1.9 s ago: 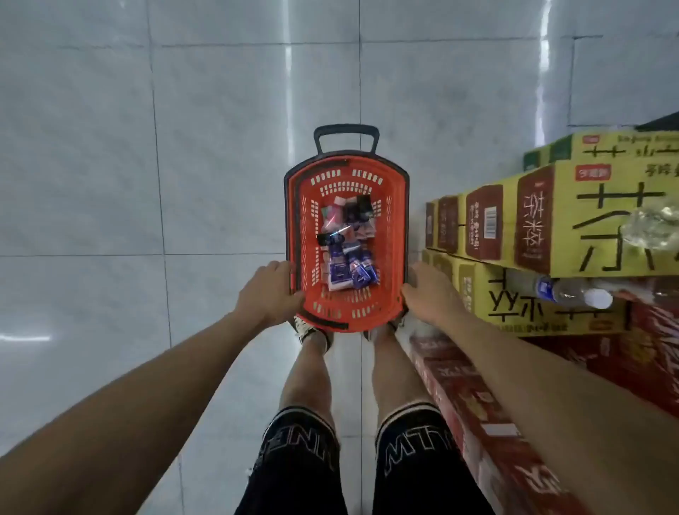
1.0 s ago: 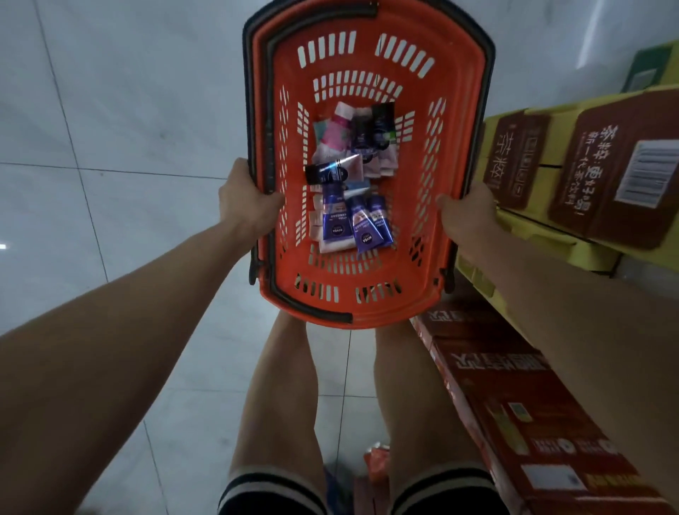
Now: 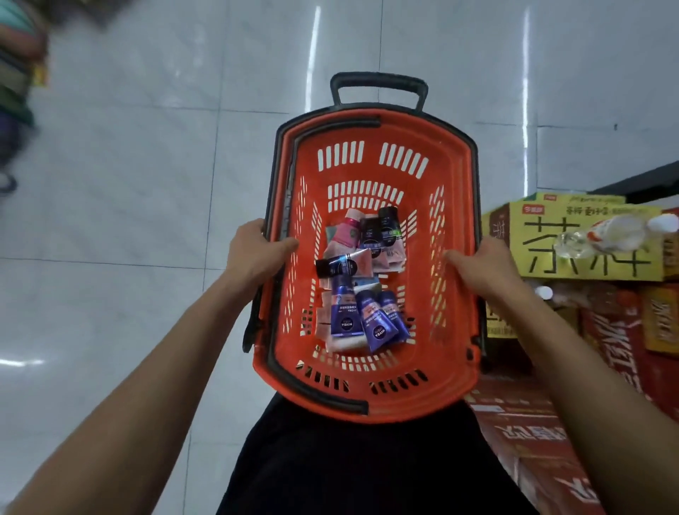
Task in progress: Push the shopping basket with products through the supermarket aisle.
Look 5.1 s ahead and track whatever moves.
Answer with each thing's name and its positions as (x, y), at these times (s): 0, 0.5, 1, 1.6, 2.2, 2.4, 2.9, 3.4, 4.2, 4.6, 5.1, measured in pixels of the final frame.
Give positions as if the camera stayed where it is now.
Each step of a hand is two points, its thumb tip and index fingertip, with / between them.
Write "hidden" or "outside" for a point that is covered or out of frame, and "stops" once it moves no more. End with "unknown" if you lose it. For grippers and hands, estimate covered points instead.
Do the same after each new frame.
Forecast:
red shopping basket: (368, 263) (353, 279) (331, 256) (387, 142) outside outside outside outside outside outside outside
left hand: (302, 234)/(282, 227) (265, 242)/(242, 230) (237, 214)/(212, 197) (299, 92)/(276, 91) outside outside outside outside outside outside outside
right hand: (444, 249)/(459, 246) (443, 253)/(477, 249) (426, 224)/(462, 225) (482, 101)/(515, 106) outside outside outside outside outside outside outside

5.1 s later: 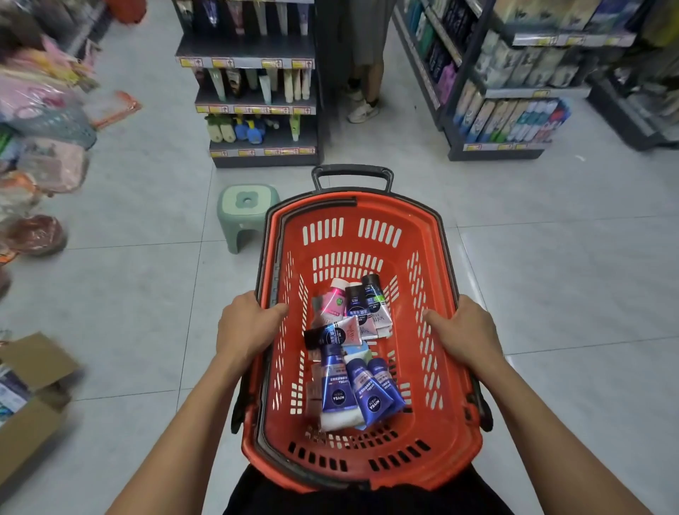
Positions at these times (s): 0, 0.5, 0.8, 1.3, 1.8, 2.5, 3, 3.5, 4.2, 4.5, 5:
red shopping basket: (362, 340) (389, 228) (405, 190) (386, 142) (357, 93) (375, 46) (352, 29) (296, 24) (262, 17) (261, 38) (258, 103)
left hand: (287, 298)/(269, 302) (326, 199)/(310, 206) (346, 165)/(334, 171) (337, 122)/(327, 130) (313, 74)/(303, 82) (334, 37)/(325, 46) (312, 32)/(309, 39) (257, 29)/(257, 39) (234, 25)/(234, 37) (240, 53)/(240, 66) (252, 112)/(256, 126)
right hand: (425, 305)/(446, 303) (435, 202)/(450, 206) (448, 171)/(460, 177) (423, 128)/(436, 136) (395, 84)/(407, 89) (399, 36)/(407, 40) (363, 17)/(373, 16) (303, 9)/(313, 8) (253, 4)/(256, 5) (253, 27)/(254, 27) (267, 90)/(265, 96)

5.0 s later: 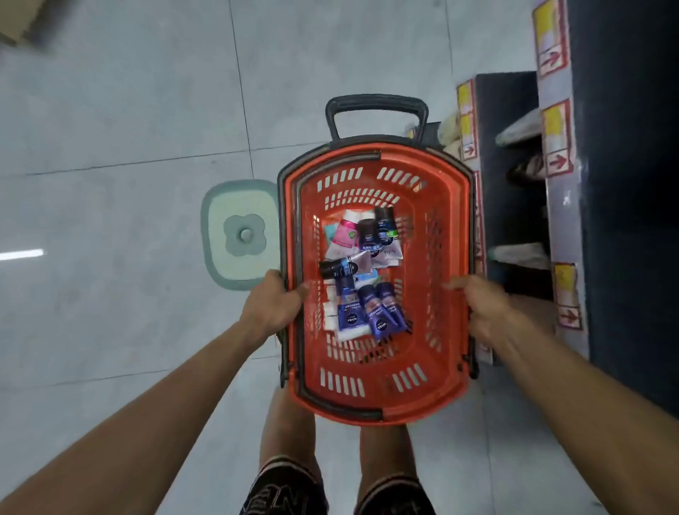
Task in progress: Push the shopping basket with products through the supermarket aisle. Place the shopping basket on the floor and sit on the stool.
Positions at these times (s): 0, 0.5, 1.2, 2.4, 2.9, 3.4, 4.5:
red shopping basket: (376, 280) (378, 247) (388, 238) (384, 251) stops
left hand: (318, 276)/(305, 280) (323, 264)/(322, 258) (332, 262)/(335, 253) (340, 321)/(322, 293) (230, 352)/(237, 287) (201, 377)/(225, 301) (544, 281)/(519, 241)
right hand: (444, 292)/(437, 283) (426, 254)/(429, 244) (430, 247)/(443, 238) (416, 320)/(424, 319) (375, 373)/(385, 372) (337, 417)/(363, 386) (563, 382)/(540, 381)

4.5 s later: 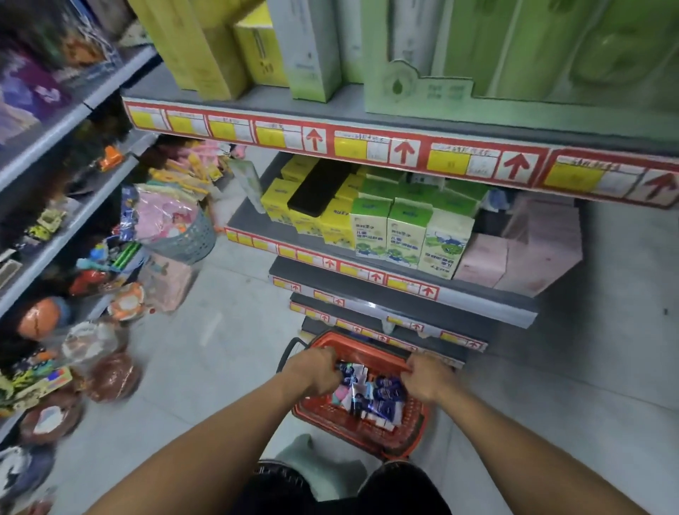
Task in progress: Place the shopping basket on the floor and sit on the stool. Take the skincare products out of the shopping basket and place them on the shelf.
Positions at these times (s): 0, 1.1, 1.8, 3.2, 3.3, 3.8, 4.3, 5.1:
blue Nivea Men tube: (380, 409) (380, 409) (380, 409) (380, 409) (380, 409) (380, 409) (393, 405) (380, 383)
left hand: (343, 373)/(334, 366) (321, 368)/(321, 359) (340, 379)/(340, 372) (343, 377)/(342, 375) (343, 377)/(343, 373) (334, 374)/(344, 361) (339, 379)/(344, 363) (342, 388)/(340, 381)
right hand: (403, 374)/(408, 379) (364, 395)/(370, 397) (374, 393)/(377, 398) (373, 401)/(376, 403) (373, 399)/(377, 401) (372, 400)/(372, 404) (373, 392)/(373, 396) (359, 386)/(377, 394)

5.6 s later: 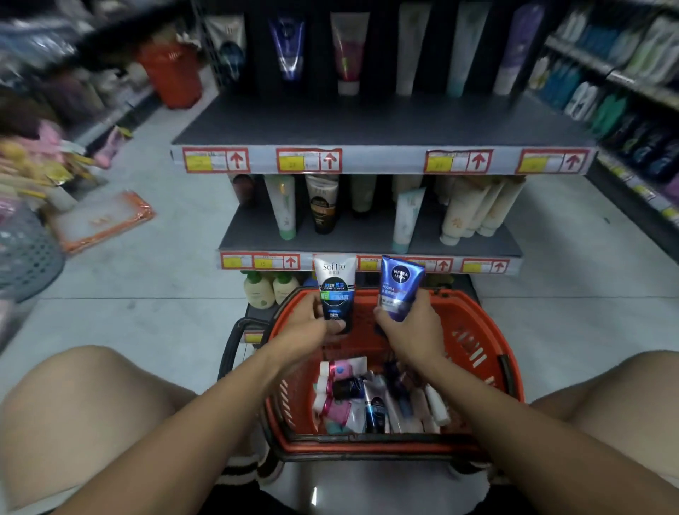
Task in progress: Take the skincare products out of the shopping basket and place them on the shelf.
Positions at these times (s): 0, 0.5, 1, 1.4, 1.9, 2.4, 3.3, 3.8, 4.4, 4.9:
silver and black Softto tube with green label: (336, 289) (310, 201) (287, 93) (280, 65) (285, 66) (245, 56) (222, 42) (219, 42) (221, 47) (209, 27)
blue Nivea Men tube: (399, 287) (391, 200) (370, 87) (351, 59) (351, 64) (310, 57) (279, 40) (281, 41) (280, 44) (275, 31)
left hand: (341, 332)/(338, 305) (334, 245)/(321, 221) (307, 153)/(288, 121) (298, 111)/(276, 91) (306, 113)/(275, 89) (275, 102)/(245, 86) (247, 87)/(227, 80) (240, 82)/(215, 76) (246, 94)/(205, 78) (229, 114)/(209, 99)
right hand: (376, 311)/(401, 302) (361, 238)/(387, 214) (347, 142)/(376, 118) (337, 105)/(364, 79) (339, 124)/(365, 104) (301, 114)/(325, 91) (275, 91)/(295, 72) (271, 89)/(295, 84) (276, 99)/(295, 84) (296, 113)/(314, 95)

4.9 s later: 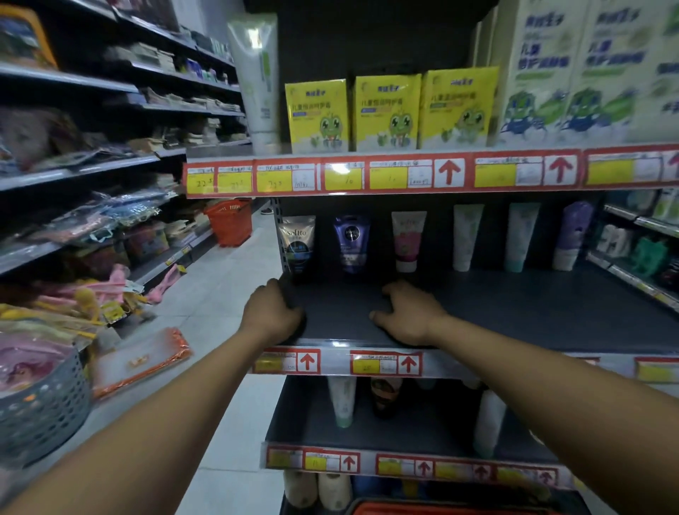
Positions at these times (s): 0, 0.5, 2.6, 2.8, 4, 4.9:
silver and black Softto tube: hidden hidden outside outside outside (418, 442)
blue Nivea Men tube: hidden hidden outside outside outside (489, 448)
left hand: (302, 310)/(283, 294) (355, 341)/(350, 320) outside outside outside (438, 482)/(398, 446)
right hand: (369, 311)/(383, 288) (410, 353)/(416, 334) outside outside outside (477, 491)/(490, 452)

